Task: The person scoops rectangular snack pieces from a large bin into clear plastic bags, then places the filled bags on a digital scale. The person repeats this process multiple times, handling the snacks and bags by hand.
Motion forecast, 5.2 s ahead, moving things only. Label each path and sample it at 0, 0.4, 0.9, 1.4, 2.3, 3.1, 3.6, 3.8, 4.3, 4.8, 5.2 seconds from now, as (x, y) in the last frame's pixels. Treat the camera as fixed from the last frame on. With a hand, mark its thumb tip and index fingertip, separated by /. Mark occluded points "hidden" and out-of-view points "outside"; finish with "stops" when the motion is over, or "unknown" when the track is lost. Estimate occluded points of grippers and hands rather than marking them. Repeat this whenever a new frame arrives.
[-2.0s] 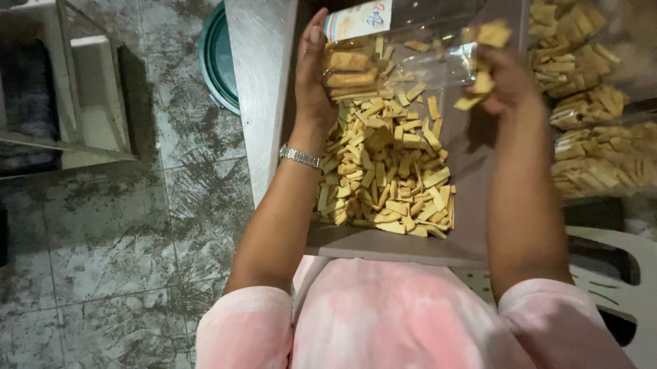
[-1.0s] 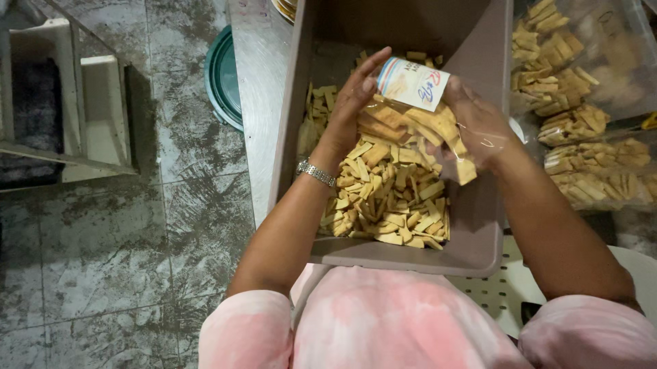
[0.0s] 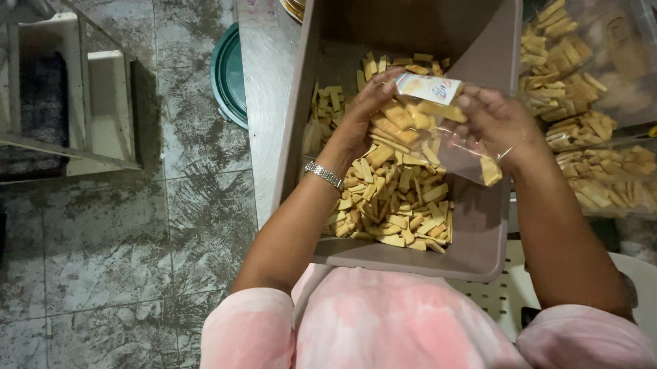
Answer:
clear plastic snack bag with label: (431, 125) (436, 133) (430, 127) (443, 131) (435, 108) (440, 129) (455, 132) (456, 135) (447, 138) (448, 145) (445, 143)
handful of yellow snack pieces: (429, 115) (421, 126) (425, 117) (423, 115) (404, 101) (430, 117) (431, 118) (433, 131) (421, 123) stops
left hand: (388, 83)/(401, 70) (384, 82)/(405, 67) (380, 71)/(407, 75) (402, 88)/(410, 69) (382, 78)/(392, 81) (398, 90)/(409, 76) (415, 99)/(420, 74) (414, 97)/(426, 73) (411, 100)/(417, 84) (407, 94)/(423, 106) (417, 109)/(418, 103)
right hand: (462, 100)/(454, 94) (445, 128)/(444, 107) (456, 120)/(443, 112) (459, 111)/(457, 113) (522, 102)/(528, 98) (472, 122)/(466, 115) (465, 124)/(459, 110) (460, 133)/(453, 118) (446, 144)/(447, 134) (452, 149)/(448, 147) (461, 148)/(452, 132)

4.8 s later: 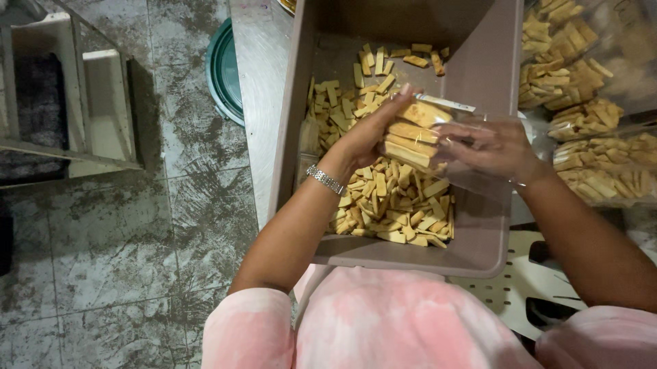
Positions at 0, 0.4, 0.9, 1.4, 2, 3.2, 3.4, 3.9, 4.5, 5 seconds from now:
clear plastic snack bag with label: (447, 138) (443, 136) (435, 121) (443, 144) (443, 150) (424, 113) (394, 75) (412, 75) (431, 106) (442, 125)
handful of yellow snack pieces: (419, 121) (415, 120) (408, 106) (422, 130) (415, 131) (405, 92) (363, 62) (375, 72) hidden hidden
few yellow snack pieces: hidden hidden hidden hidden hidden hidden hidden hidden (452, 116) (420, 116)
left hand: (401, 87)/(420, 98) (413, 102)/(415, 96) (383, 79)/(401, 79) (412, 96)/(418, 93) (409, 98)/(420, 124) (395, 95)/(397, 83) (360, 81)/(369, 61) (337, 61)/(368, 53) (367, 96)/(382, 48) (393, 86)/(411, 57)
right hand: (451, 142)/(447, 140) (461, 141)/(451, 124) (482, 138)/(473, 126) (442, 147)/(445, 145) (429, 161)/(424, 150) (469, 134)/(464, 134) (469, 112)/(468, 104) (429, 141)/(431, 125) (488, 125)/(481, 113) (440, 121)/(438, 110)

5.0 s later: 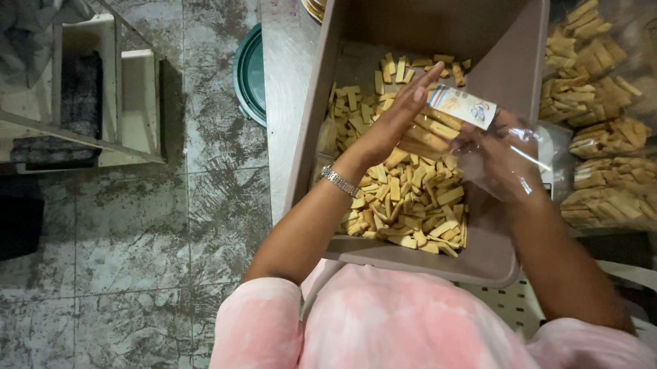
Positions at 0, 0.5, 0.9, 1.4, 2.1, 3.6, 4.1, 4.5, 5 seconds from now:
clear plastic snack bag with label: (467, 133) (470, 139) (463, 132) (457, 134) (452, 133) (434, 88) (438, 105) (440, 119) (439, 121)
few yellow snack pieces: (446, 123) (443, 136) (445, 134) (432, 116) (428, 123) (390, 84) hidden hidden hidden
long rectangular snack piece: hidden hidden hidden hidden hidden (493, 95) (460, 104) (444, 130) (454, 135)
left hand: (421, 93)/(439, 66) (429, 91)/(441, 74) (418, 87)/(429, 60) (415, 83)/(437, 81) (423, 95)/(431, 75) (352, 64)/(378, 32) (372, 64)/(398, 38) (387, 72)/(413, 48) (389, 66)/(412, 51)
right hand: (465, 129)/(464, 118) (458, 149)/(461, 137) (472, 143)/(469, 139) (457, 148)/(461, 148) (457, 147)/(449, 142) (515, 109)/(516, 97) (486, 118)/(484, 108) (472, 138)/(471, 131) (480, 146)/(479, 137)

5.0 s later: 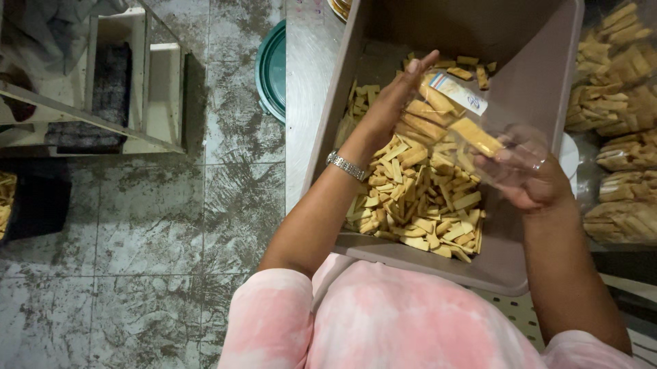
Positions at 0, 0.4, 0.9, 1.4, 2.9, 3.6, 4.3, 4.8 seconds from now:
clear plastic snack bag with label: (462, 123) (463, 129) (463, 129) (475, 133) (478, 143) (476, 138) (485, 140) (481, 136)
long rectangular snack piece: (476, 137) (465, 142) (479, 135) (498, 130) (471, 132) (452, 119) (455, 126) (463, 117)
left hand: (415, 65)/(437, 52) (413, 67)/(440, 67) (437, 93)/(440, 96) (441, 117)/(446, 60) (457, 119)/(471, 88) (432, 84)/(452, 103) (444, 90)/(463, 80) (443, 98)/(452, 73)
right hand: (502, 150)/(503, 140) (493, 153)/(488, 145) (502, 148)/(504, 141) (518, 142)/(517, 130) (501, 137)/(491, 143) (476, 140)/(472, 141) (489, 142)/(487, 134) (506, 123)/(492, 122)

